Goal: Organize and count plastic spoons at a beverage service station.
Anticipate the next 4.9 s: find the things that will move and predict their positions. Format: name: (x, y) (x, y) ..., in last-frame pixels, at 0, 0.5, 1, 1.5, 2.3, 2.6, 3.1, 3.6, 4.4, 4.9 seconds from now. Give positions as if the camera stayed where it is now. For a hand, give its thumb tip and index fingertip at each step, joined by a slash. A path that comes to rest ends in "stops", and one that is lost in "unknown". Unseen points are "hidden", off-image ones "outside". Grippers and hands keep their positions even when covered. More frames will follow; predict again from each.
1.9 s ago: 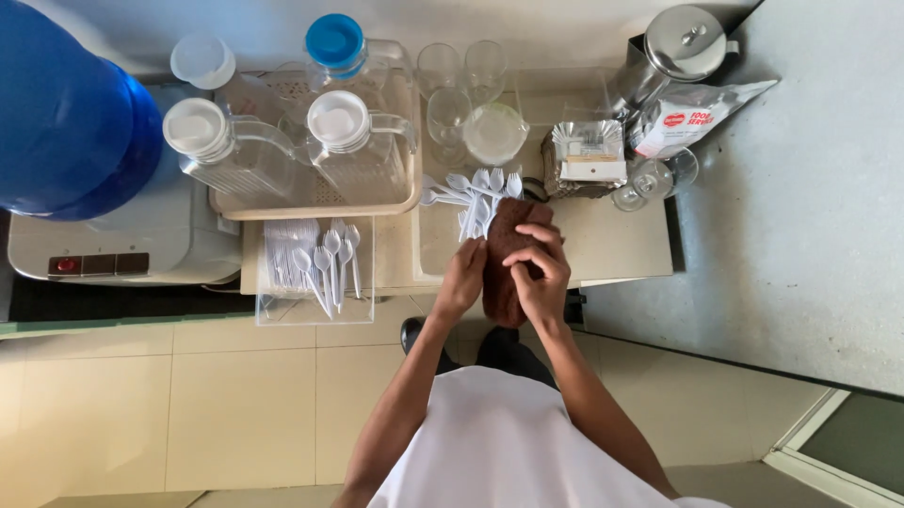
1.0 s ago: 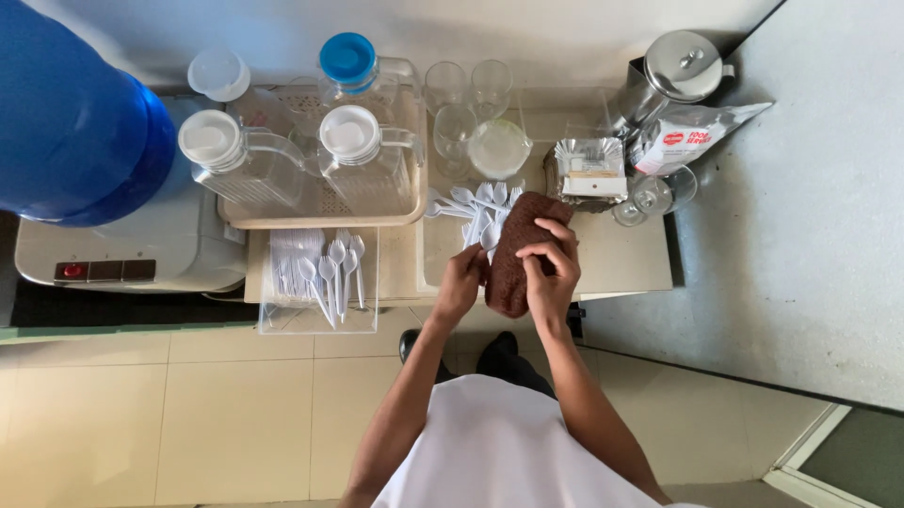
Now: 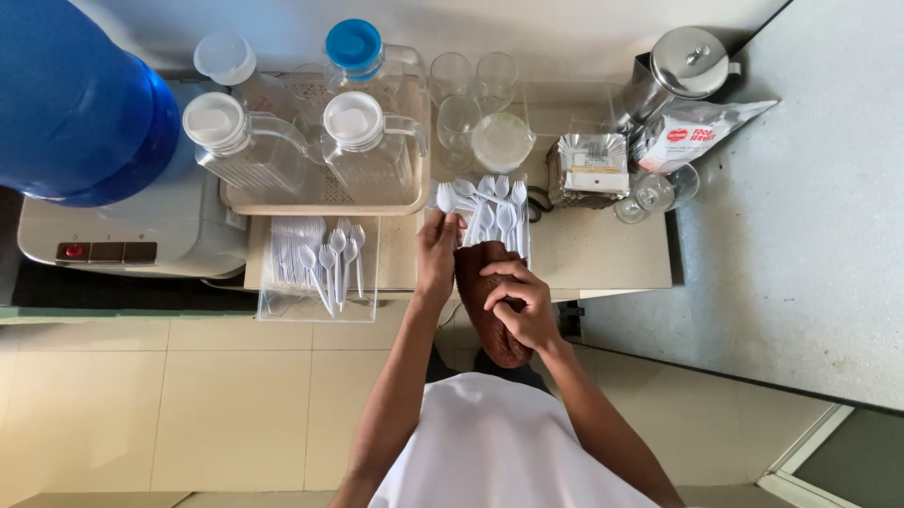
brown folded cloth: (490, 302) (487, 285) (497, 256) (483, 299) (387, 284) (365, 285) (409, 275) (488, 279) (568, 274) (533, 268)
white plastic spoon: (446, 206) (463, 222) (445, 211) (426, 201) (339, 267) (321, 270) hidden hidden hidden hidden
left hand: (453, 215)/(459, 223) (460, 225)/(478, 214) (471, 231)/(486, 218) (428, 204)/(437, 187) (346, 274)/(334, 256) (326, 290)/(310, 267) (349, 283)/(326, 262) (424, 263)/(420, 245) (478, 243)/(473, 229) (441, 248)/(434, 246)
right hand: (499, 304)/(492, 304) (491, 281)/(487, 282) (505, 260)/(496, 259) (494, 296)/(487, 299) (396, 277)/(388, 282) (373, 278)/(367, 283) (417, 271)/(411, 274) (497, 279)/(492, 279) (577, 277)/(573, 274) (542, 268)/(536, 268)

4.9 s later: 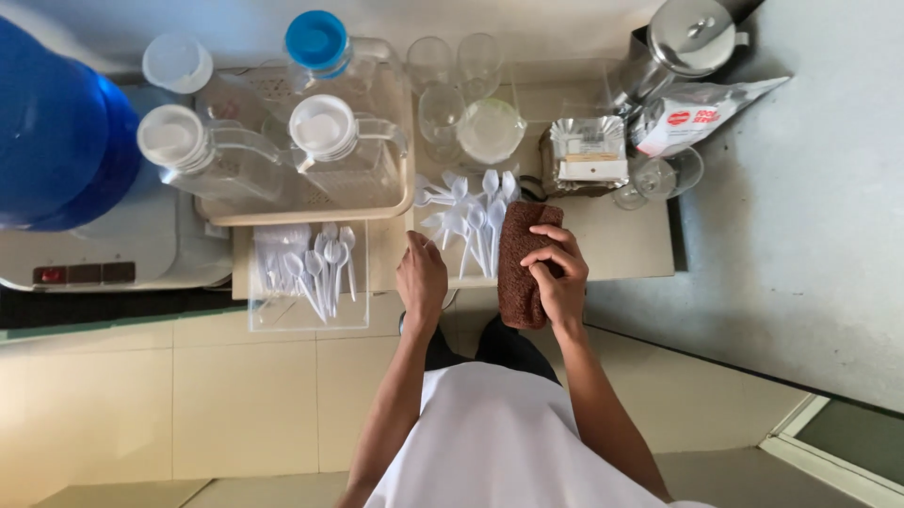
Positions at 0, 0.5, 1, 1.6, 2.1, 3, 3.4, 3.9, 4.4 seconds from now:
brown folded cloth: (525, 265) (483, 276) (481, 267) (491, 270) (510, 259) (506, 257) (484, 283) (478, 304) (415, 310)
white plastic spoon: (442, 230) (452, 235) (482, 230) (470, 236) (473, 214) (480, 214) (463, 208) (443, 200) (409, 218)
left hand: (430, 244)/(423, 242) (433, 251)/(429, 251) (438, 263)/(439, 254) (441, 271)/(453, 245) (456, 249)/(444, 247) (450, 261)/(459, 238) (448, 239)/(464, 233) (424, 233)/(444, 244) (380, 284)/(383, 250)
right hand: (535, 265)/(528, 265) (493, 273)/(485, 272) (491, 257)/(488, 257) (499, 264)/(493, 266) (518, 260)/(513, 262) (503, 258)/(498, 261) (487, 285)/(482, 287) (483, 313)/(477, 314) (422, 311)/(414, 315)

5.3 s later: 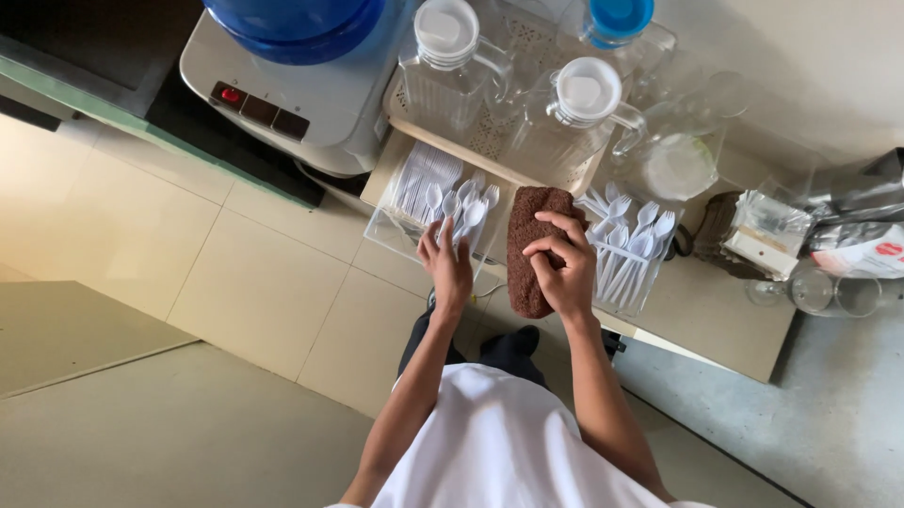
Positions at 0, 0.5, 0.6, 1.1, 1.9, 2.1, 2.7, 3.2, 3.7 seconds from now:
brown folded cloth: (535, 251) (587, 283) (613, 294) (704, 339) (685, 320) (672, 318) (694, 310) (639, 320) (680, 295)
white plastic spoon: (468, 223) (486, 221) stops
left hand: (463, 242)/(452, 217) (503, 250)/(503, 226) (521, 254)/(526, 231) (605, 281)/(601, 264) (602, 279)/(599, 264) (608, 287)/(615, 275) (595, 283)/(616, 274) (615, 247)/(630, 251) (622, 261)/(639, 269)
right hand: (538, 250)/(530, 250) (589, 285)/(583, 281) (614, 296)/(611, 292) (704, 342)/(704, 337) (685, 320)/(683, 316) (673, 315)/(670, 311) (697, 305)/(694, 304) (638, 319)/(634, 317) (674, 297)/(670, 296)

